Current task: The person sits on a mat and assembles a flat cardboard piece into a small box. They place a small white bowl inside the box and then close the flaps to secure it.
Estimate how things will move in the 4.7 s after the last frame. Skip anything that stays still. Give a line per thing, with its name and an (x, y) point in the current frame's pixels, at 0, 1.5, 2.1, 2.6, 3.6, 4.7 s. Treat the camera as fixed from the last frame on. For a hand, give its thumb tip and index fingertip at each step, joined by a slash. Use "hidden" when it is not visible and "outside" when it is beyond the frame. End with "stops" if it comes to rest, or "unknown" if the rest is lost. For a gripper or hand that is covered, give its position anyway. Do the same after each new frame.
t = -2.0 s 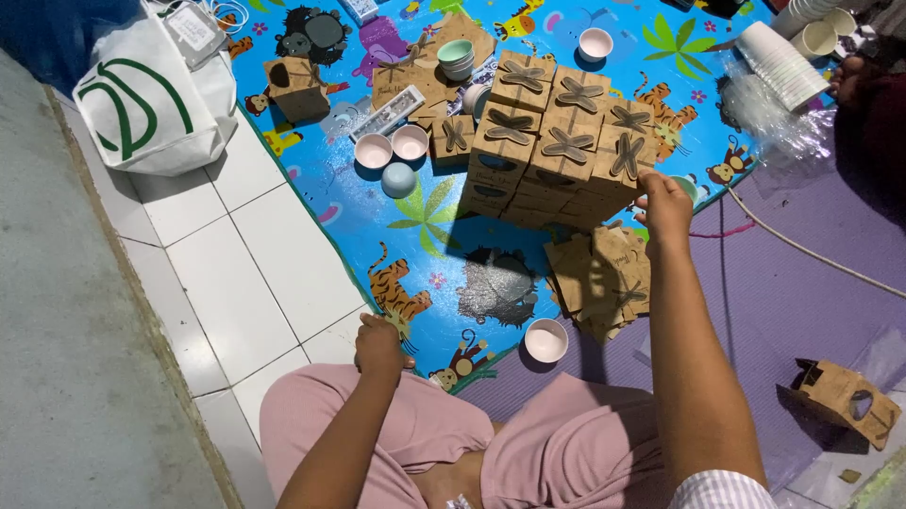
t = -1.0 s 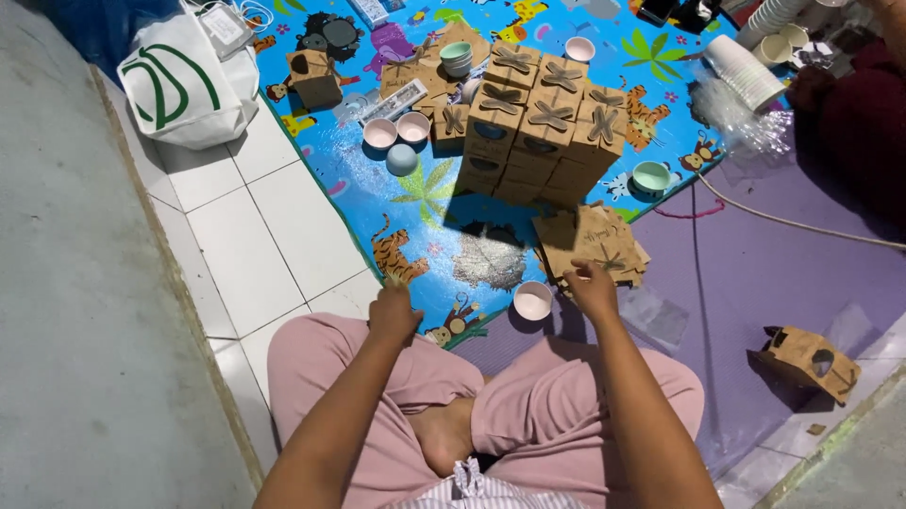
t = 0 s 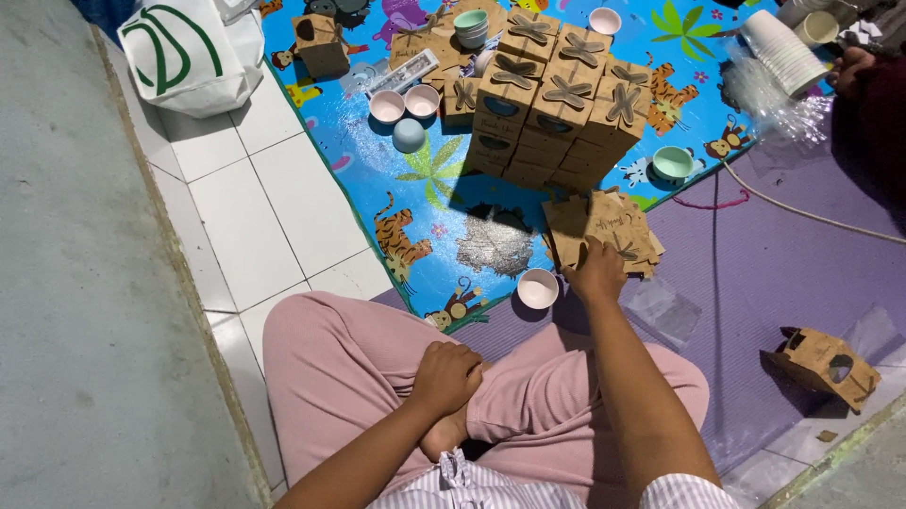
brown cardboard box blank with window: (617, 229) (626, 221) (479, 260) (462, 283) (450, 304) (463, 304)
left hand: (483, 368)/(478, 363) (485, 367)/(482, 362) (449, 309)/(455, 302) (453, 310)/(455, 313) (442, 309)/(463, 325) (461, 319)/(460, 331)
right hand: (566, 268)/(589, 240) (644, 229)/(648, 235) (513, 293)/(526, 277) (491, 305)/(499, 288) (463, 322)/(466, 302) (467, 322)/(470, 302)

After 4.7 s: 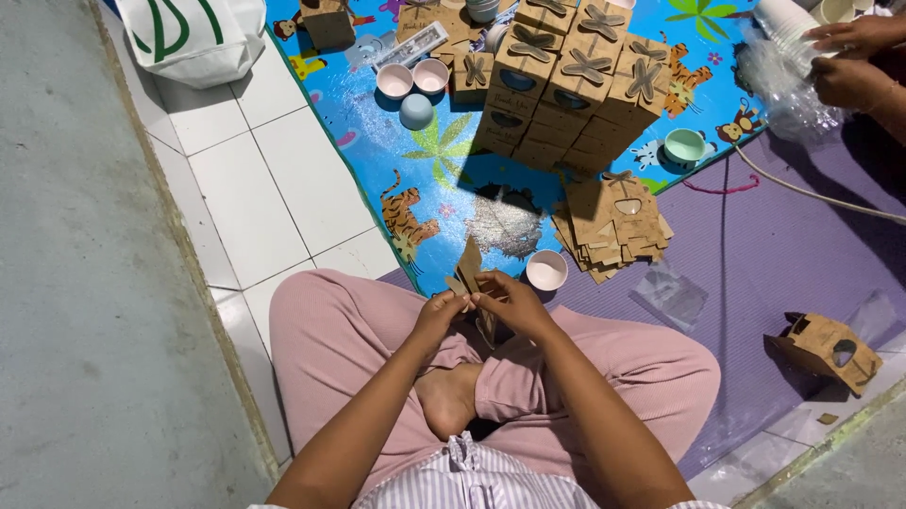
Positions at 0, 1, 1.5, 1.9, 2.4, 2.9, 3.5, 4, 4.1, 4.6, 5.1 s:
brown cardboard box blank with window: (471, 280) (481, 288) (494, 266) (492, 272) (483, 272) (467, 277) (466, 282) (460, 282) (460, 280) (485, 245) (473, 257)
left hand: (468, 295)/(466, 308) (463, 294)/(468, 301) (458, 274)/(454, 267) (448, 283)/(454, 284) (459, 288)/(450, 286) (464, 282)/(455, 289) (469, 292)/(459, 298) (465, 287)/(457, 293) (466, 286)/(457, 290) (439, 268)/(443, 266) (449, 271)/(448, 271)
right hand: (474, 299)/(476, 279) (498, 272)/(492, 269) (538, 261)/(533, 256) (529, 263)/(528, 254) (541, 254)/(549, 243) (453, 318)/(471, 251) (459, 316)/(473, 251) (466, 301)/(470, 269) (473, 293)/(475, 272) (506, 267)/(504, 261) (498, 274)/(498, 266)

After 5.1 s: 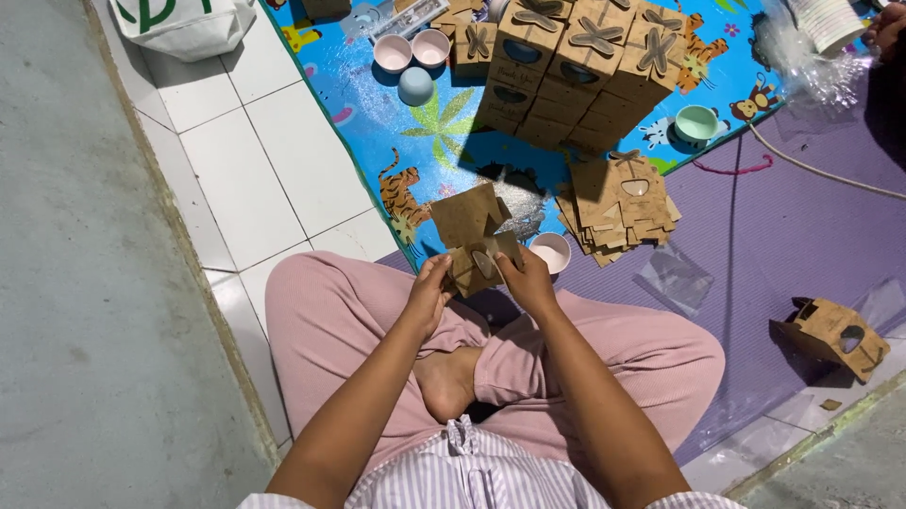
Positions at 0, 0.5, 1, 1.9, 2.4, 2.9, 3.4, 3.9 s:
brown cardboard box blank with window: (474, 240) (467, 251) (470, 250) (474, 278) (480, 278) (466, 260) stops
left hand: (450, 254)/(449, 254) (449, 249)/(437, 250) (443, 255)/(436, 251) (448, 257)/(461, 261) (456, 258)/(458, 258) (435, 241)/(442, 242) (438, 253)/(437, 247) (436, 254)/(439, 245)
right hand: (500, 258)/(500, 250) (492, 268)/(496, 254) (501, 263)/(502, 250) (505, 242)/(475, 264) (507, 242)/(500, 252) (495, 227)/(497, 232) (493, 221)/(502, 214) (489, 265)/(496, 227)

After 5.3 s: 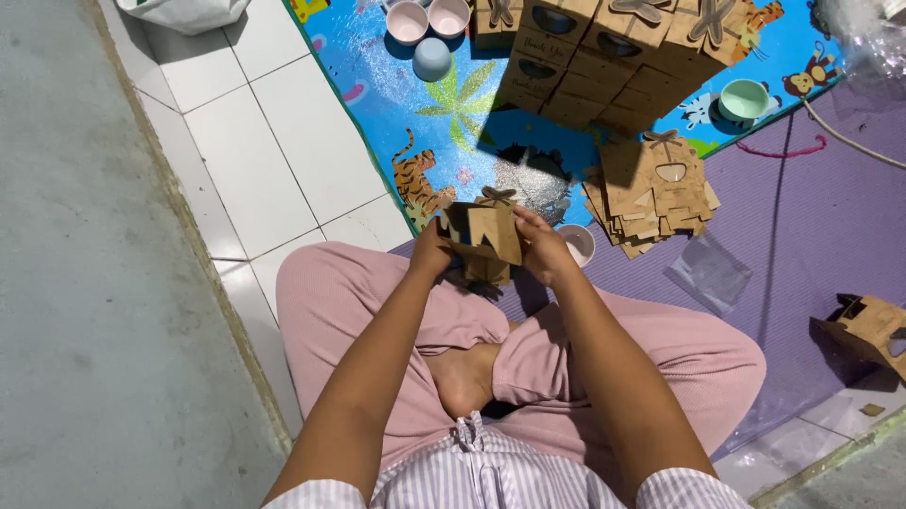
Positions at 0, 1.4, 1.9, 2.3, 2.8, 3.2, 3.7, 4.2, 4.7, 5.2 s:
left hand: (451, 238)/(453, 226) (447, 241)/(447, 228) (467, 222)/(453, 200) (472, 223)/(458, 207) (479, 235)/(458, 216) (489, 260)/(473, 221) (491, 253)/(480, 218) stops
right hand: (518, 219)/(515, 206) (481, 259)/(499, 214) (495, 243)/(495, 211) (500, 240)/(498, 209) (506, 238)/(504, 208) (501, 243)/(514, 231) (505, 233)/(507, 224) (510, 233)/(511, 227) (517, 230)/(517, 227) (522, 226)/(521, 224)

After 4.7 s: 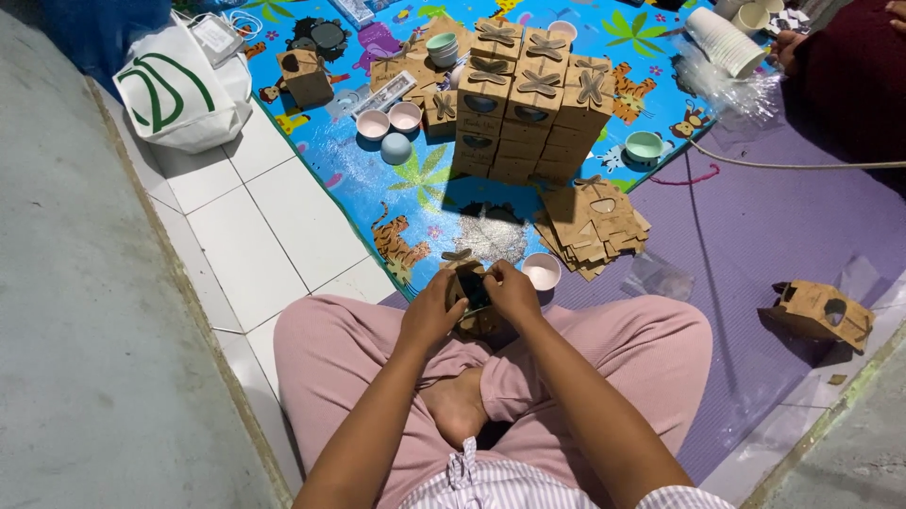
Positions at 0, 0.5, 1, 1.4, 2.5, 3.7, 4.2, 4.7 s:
left hand: (463, 302)/(452, 275) (464, 301)/(452, 272) (461, 300)/(449, 268) (457, 307)/(447, 272) (429, 290)/(428, 267) (435, 291)/(433, 297) stops
right hand: (489, 281)/(488, 280) (492, 278)/(492, 277) (472, 268)/(482, 262) (477, 266)/(474, 263) (489, 270)/(486, 262) (470, 281)/(497, 279) (483, 267)/(485, 265) (472, 286)/(491, 293)

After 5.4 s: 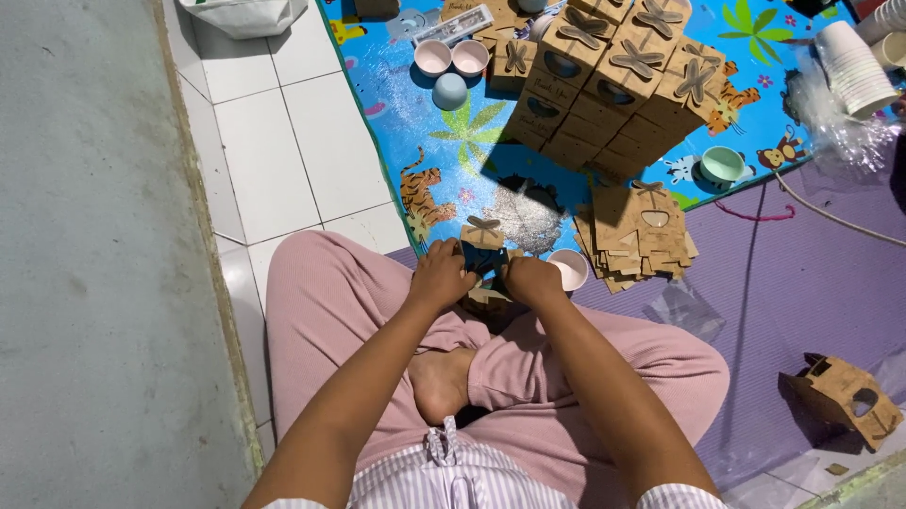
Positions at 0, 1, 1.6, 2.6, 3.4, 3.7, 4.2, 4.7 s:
left hand: (470, 272)/(461, 276) (487, 281)/(486, 267) (481, 263)/(465, 268) (477, 267)/(462, 258) stops
right hand: (503, 268)/(516, 275) (515, 242)/(516, 239) (515, 252)/(517, 238) (498, 247)/(495, 231) (505, 247)/(510, 227) (525, 259)/(528, 241) (528, 260)/(521, 251) (513, 278)/(509, 254)

